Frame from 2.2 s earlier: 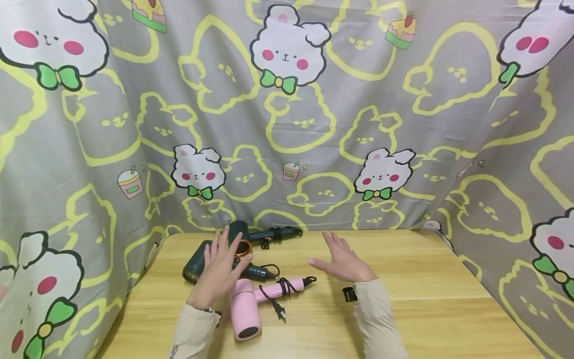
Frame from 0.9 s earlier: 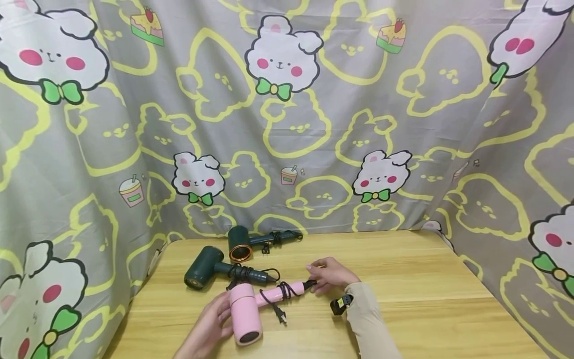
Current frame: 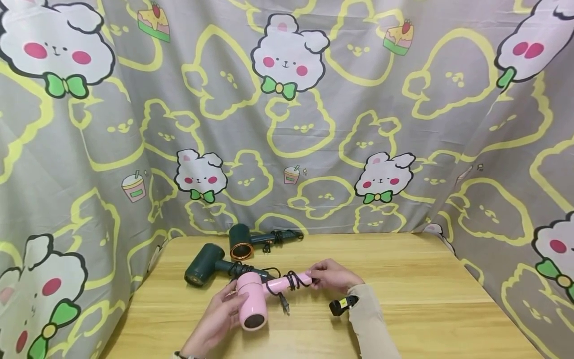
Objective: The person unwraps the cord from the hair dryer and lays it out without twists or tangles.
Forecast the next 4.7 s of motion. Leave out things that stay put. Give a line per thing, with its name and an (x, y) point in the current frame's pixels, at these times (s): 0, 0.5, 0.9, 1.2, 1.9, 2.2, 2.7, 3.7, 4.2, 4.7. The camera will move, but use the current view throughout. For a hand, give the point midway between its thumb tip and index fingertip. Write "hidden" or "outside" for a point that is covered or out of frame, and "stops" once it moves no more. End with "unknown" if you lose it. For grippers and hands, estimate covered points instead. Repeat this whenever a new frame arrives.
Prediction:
pink hair dryer: (262, 292) (269, 272) (273, 260) (275, 253) (272, 247) (270, 246) (269, 249) (268, 249) (272, 256) (273, 259)
black power cord with plug: (289, 284) (298, 266) (303, 257) (307, 250) (304, 244) (302, 245) (301, 246) (302, 249) (307, 258) (310, 262)
left hand: (240, 291) (249, 267) (253, 254) (255, 246) (257, 240) (263, 248) (268, 255) (268, 261) (271, 267) (273, 270)
right hand: (306, 278) (315, 264) (321, 255) (322, 249) (322, 242) (322, 242) (318, 243) (333, 237) (309, 255) (313, 253)

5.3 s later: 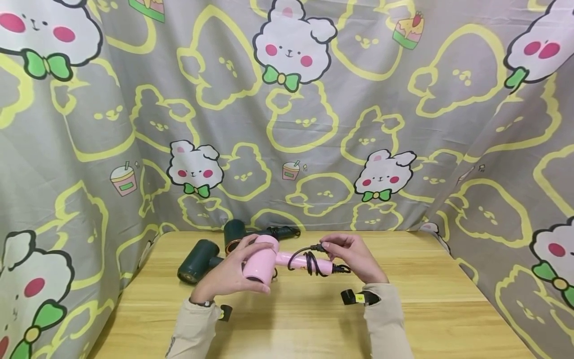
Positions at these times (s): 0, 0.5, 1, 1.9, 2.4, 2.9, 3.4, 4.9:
pink hair dryer: (272, 260) (266, 255) (263, 252) (253, 246) (251, 246) (252, 246) (253, 247) (257, 252)
black power cord with plug: (309, 259) (306, 255) (301, 252) (289, 248) (288, 250) (289, 250) (292, 250) (295, 249)
left hand: (271, 269) (266, 266) (263, 262) (251, 255) (249, 254) (250, 255) (252, 257) (256, 261)
right hand: (322, 245) (317, 246) (313, 248) (308, 257) (310, 262) (312, 265) (317, 258) (331, 228)

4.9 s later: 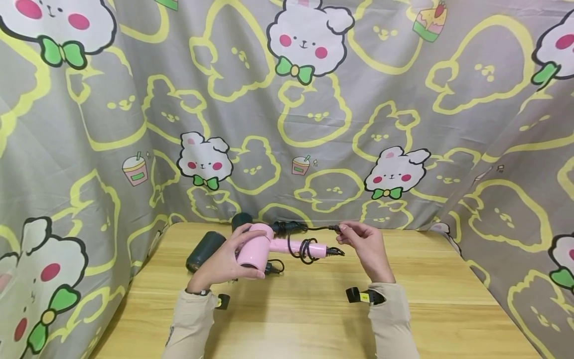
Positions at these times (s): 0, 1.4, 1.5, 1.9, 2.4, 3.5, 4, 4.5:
right hand: (341, 226) (322, 262) (322, 268) (321, 271) (325, 263) (339, 234) (334, 228) (330, 225)

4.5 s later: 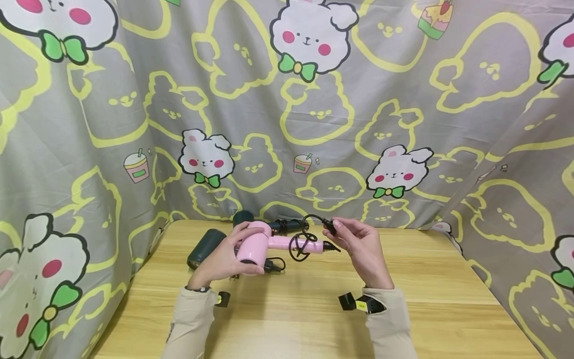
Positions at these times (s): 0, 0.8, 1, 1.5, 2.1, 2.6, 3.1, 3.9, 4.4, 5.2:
black power cord with plug: (304, 240) (301, 247) (301, 252) (302, 254) (305, 255) (305, 252) (308, 243) (310, 238) (309, 232) (302, 239)
left hand: (263, 252) (258, 247) (257, 246) (255, 245) (253, 245) (253, 245) (254, 246) (258, 251) stops
right hand: (332, 223) (322, 242) (320, 250) (317, 264) (321, 261) (327, 262) (330, 252) (335, 236) (335, 228) (327, 232)

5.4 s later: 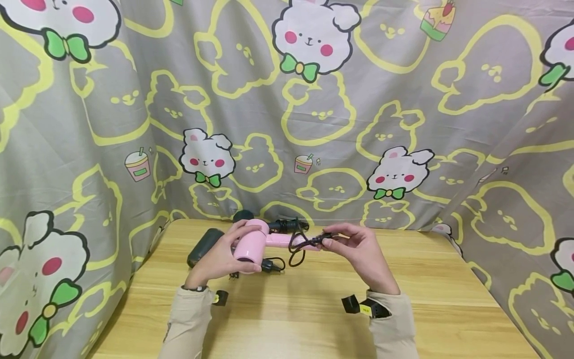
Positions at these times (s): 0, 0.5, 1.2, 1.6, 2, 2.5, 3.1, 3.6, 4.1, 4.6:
black power cord with plug: (300, 244) (299, 256) (290, 272) (287, 272) (286, 270) (288, 264) (295, 256) (304, 249) (311, 236) (311, 229)
right hand: (323, 239) (317, 259) (313, 264) (315, 268) (315, 270) (317, 263) (323, 252) (332, 238) (335, 231) (338, 230)

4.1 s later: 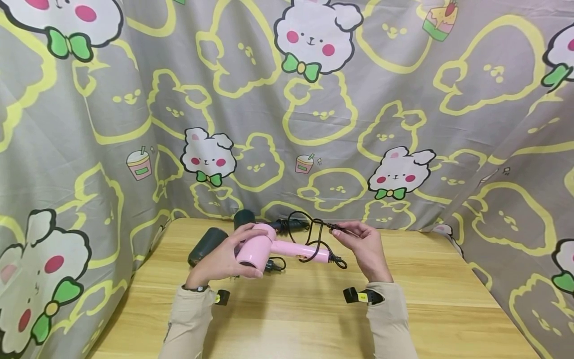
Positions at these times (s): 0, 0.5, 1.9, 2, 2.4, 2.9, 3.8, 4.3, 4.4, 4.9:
pink hair dryer: (268, 247) (267, 248) (256, 238) (256, 237) (257, 237) (260, 238) (265, 246) (268, 251) (267, 250) (260, 240)
black power cord with plug: (312, 235) (312, 229) (287, 250) (287, 249) (289, 252) (297, 249) (316, 233) (316, 229) (317, 228) (294, 240)
left hand: (265, 255) (263, 255) (253, 244) (253, 243) (252, 242) (253, 246) (261, 254) (265, 257) (264, 256) (257, 244)
right hand: (336, 231) (340, 230) (326, 263) (324, 266) (321, 267) (328, 254) (342, 225) (346, 221) (346, 221) (338, 233)

